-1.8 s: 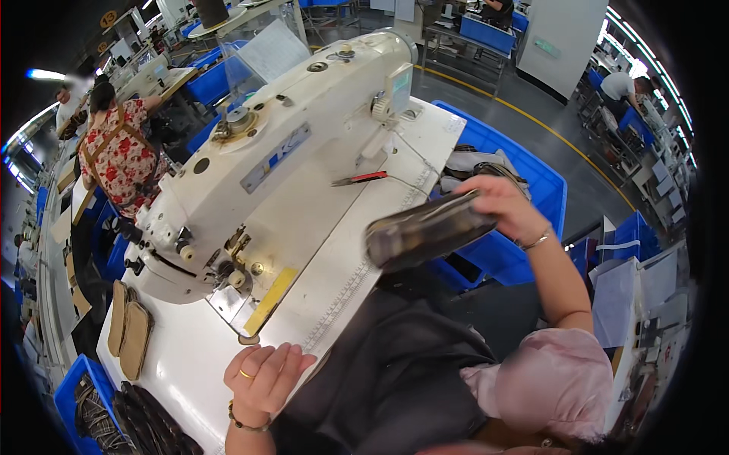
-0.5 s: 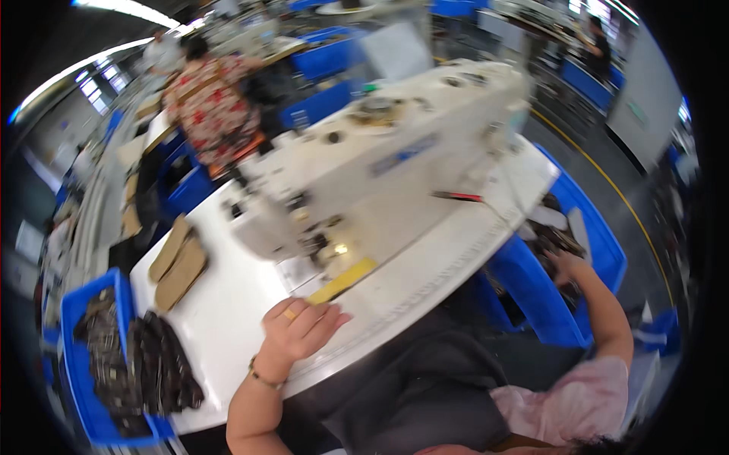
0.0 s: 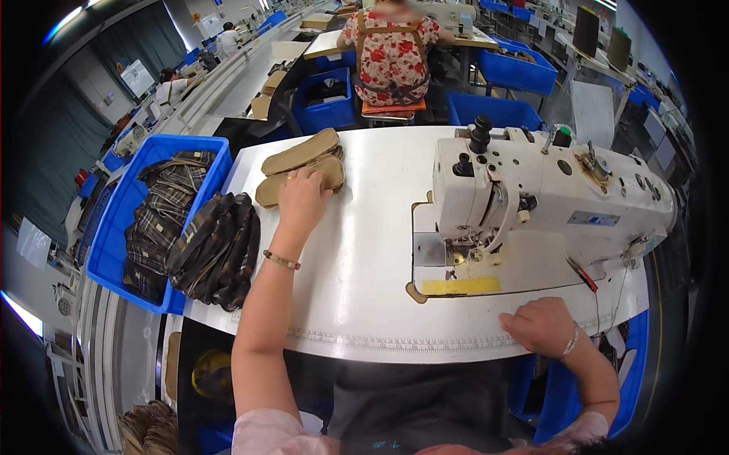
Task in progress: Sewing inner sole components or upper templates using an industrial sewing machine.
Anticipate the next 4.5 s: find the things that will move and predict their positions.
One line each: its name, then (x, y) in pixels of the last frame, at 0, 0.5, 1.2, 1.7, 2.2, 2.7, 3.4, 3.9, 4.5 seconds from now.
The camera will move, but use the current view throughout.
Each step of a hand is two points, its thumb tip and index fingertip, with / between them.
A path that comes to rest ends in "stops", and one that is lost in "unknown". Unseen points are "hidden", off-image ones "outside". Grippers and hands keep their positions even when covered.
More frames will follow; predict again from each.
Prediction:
tan insole: (298, 180) (303, 179) (384, 269) (385, 271) (395, 269) stops
dark plaid fabric upper: hidden hidden (197, 241) (205, 234) (382, 330) (410, 356) (412, 367) (407, 338) (405, 343)
left hand: (325, 191)/(322, 177) (317, 186)/(315, 181) (250, 209)/(247, 195) (189, 210)/(185, 208) (378, 325)/(376, 308) (425, 339)/(416, 347) (433, 353)/(423, 360) (407, 302)/(407, 315) (413, 314)/(412, 322)
right hand: (511, 330)/(506, 319) (450, 315)/(439, 310) (434, 333)/(424, 292) (431, 328)/(422, 292) (431, 315)/(421, 310) (432, 351)/(431, 356) (449, 374)/(449, 371) (436, 340)/(433, 337) (432, 350)/(423, 347)

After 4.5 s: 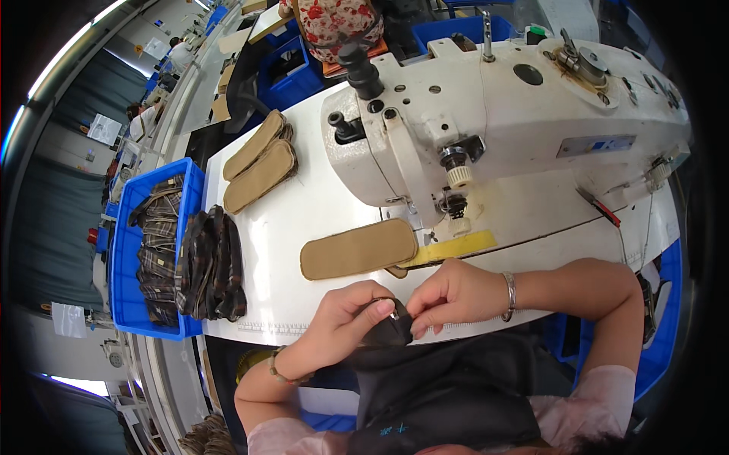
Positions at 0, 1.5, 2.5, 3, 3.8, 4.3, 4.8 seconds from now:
tan insole: (359, 249) (359, 249) (320, 252) stops
dark plaid fabric upper: (385, 330) (363, 268) (372, 279) (375, 278) stops
left hand: (384, 299)/(389, 305) (411, 230)/(410, 233) (407, 236)/(403, 233) (410, 232)/(402, 230) (408, 235)/(400, 227) (411, 234)/(400, 226) (409, 227)/(398, 221)
right hand: (418, 331)/(409, 328) (429, 352)/(445, 335) (433, 275)/(425, 262) (438, 276)/(431, 259) (435, 279)/(424, 259) (437, 279)/(426, 259) (436, 275)/(433, 258)

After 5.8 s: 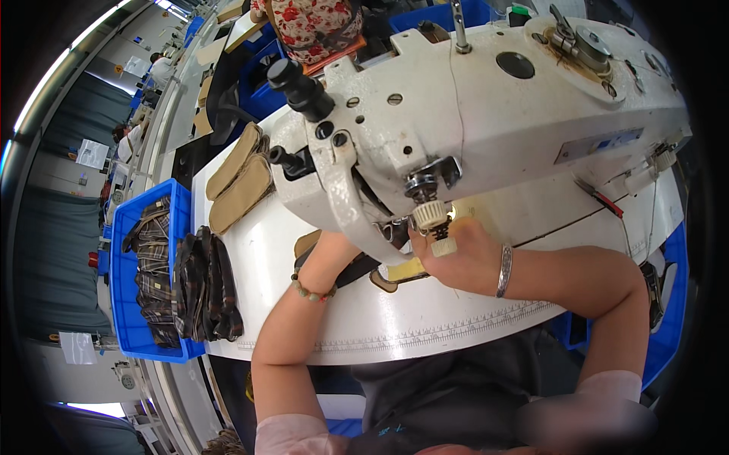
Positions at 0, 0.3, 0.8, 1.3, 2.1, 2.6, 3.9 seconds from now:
dark plaid fabric upper: (355, 264) (373, 257) (312, 257) (310, 255) (313, 249) (313, 245) (360, 273)
left hand: (384, 214)/(382, 184) (388, 235)/(379, 221) (391, 232)/(385, 227) (387, 237)/(396, 221) (399, 237)/(399, 218) (397, 237)/(401, 218) (396, 227)/(395, 206)
right hand: (425, 265)/(428, 261) (431, 264)/(436, 260) (438, 267)/(444, 266) (435, 259)/(419, 239) (425, 238)/(437, 236) (442, 253)/(420, 234) (438, 254)/(419, 238)

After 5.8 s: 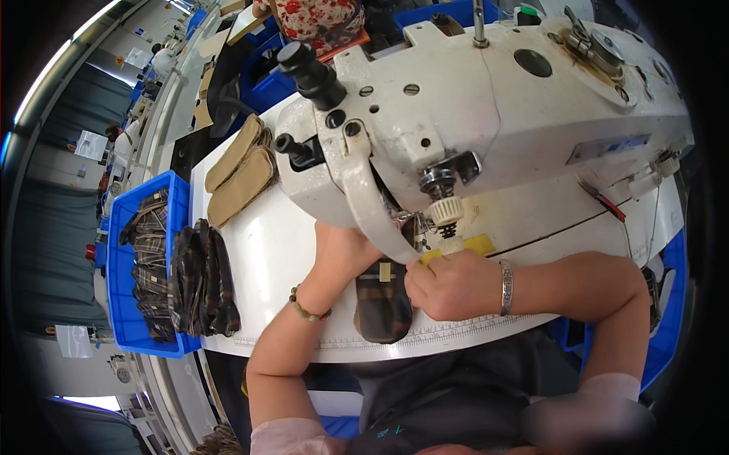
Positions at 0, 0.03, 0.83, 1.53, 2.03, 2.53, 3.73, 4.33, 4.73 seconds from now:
dark plaid fabric upper: (383, 290) (384, 290) (393, 300) (395, 293) (393, 291) (396, 288) (410, 291) (407, 311) (405, 280)
left hand: (397, 222)/(381, 209) (398, 222)/(381, 209) (400, 256)/(415, 234) (395, 239)/(396, 225) (407, 222)/(396, 209) (404, 216)/(389, 206) (415, 277)/(416, 258) (419, 264)/(418, 246) (410, 300)/(415, 254)
right hand: (425, 293)/(426, 283) (425, 289)/(427, 278) (431, 296)/(429, 277) (427, 269)/(435, 265) (432, 274)/(439, 271) (434, 271)/(441, 267) (435, 312)/(431, 295) (434, 296)/(432, 280) (437, 287)/(433, 269)

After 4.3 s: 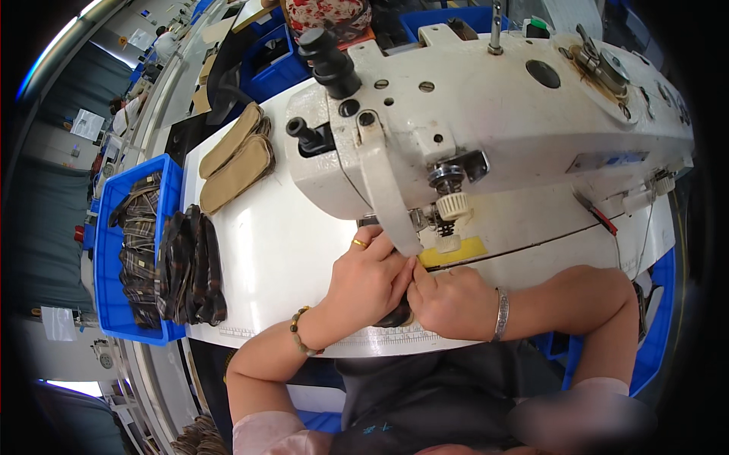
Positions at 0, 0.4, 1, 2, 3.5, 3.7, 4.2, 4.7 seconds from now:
dark plaid fabric upper: (396, 309) (395, 279) (401, 238) (400, 261) (396, 271) (395, 273) (393, 268) (395, 244)
left hand: (410, 263)/(410, 245) (400, 299)/(408, 253) (394, 304)/(412, 261) (396, 267)/(406, 233) (393, 269)/(406, 252) (394, 266)/(403, 254) (388, 263)/(402, 246) (393, 235)/(392, 230)
right hand: (423, 296)/(422, 280) (427, 287)/(424, 269) (425, 314)/(430, 296) (427, 287)/(432, 277) (422, 298)/(425, 277) (424, 299)/(424, 277) (424, 285)/(426, 269) (421, 262)/(414, 251)

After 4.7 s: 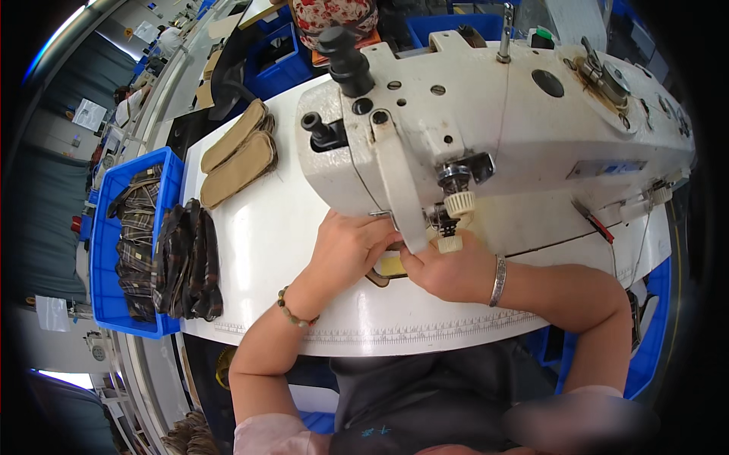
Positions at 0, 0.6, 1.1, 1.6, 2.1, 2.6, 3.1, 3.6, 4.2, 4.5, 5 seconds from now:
tan insole: hidden (386, 240) (391, 243) (396, 246) (400, 249) (399, 249) (402, 249) hidden hidden hidden hidden
dark plaid fabric upper: (395, 243) (394, 226) (397, 224) (399, 228) (360, 191) (356, 188) (350, 184) (400, 237) (400, 242) (393, 244) (390, 247)
left hand: (395, 235)/(394, 229) (380, 220)/(373, 214) (395, 238)/(374, 240) (381, 242)/(373, 233) (387, 233)/(389, 221) (385, 229)/(390, 223) (386, 233)/(394, 214) (399, 246)/(405, 227) (397, 246)/(400, 230) (399, 239)/(398, 225) (406, 243)/(406, 230)
right hand: (421, 262)/(414, 251) (420, 233)/(429, 238) (416, 237)/(427, 239) (421, 234)/(429, 238) (429, 230)/(435, 235) (425, 226)/(431, 233) (426, 235)/(429, 238) (429, 247)/(426, 243) (433, 276)/(415, 250) (430, 277)/(413, 253) (428, 278)/(437, 278)

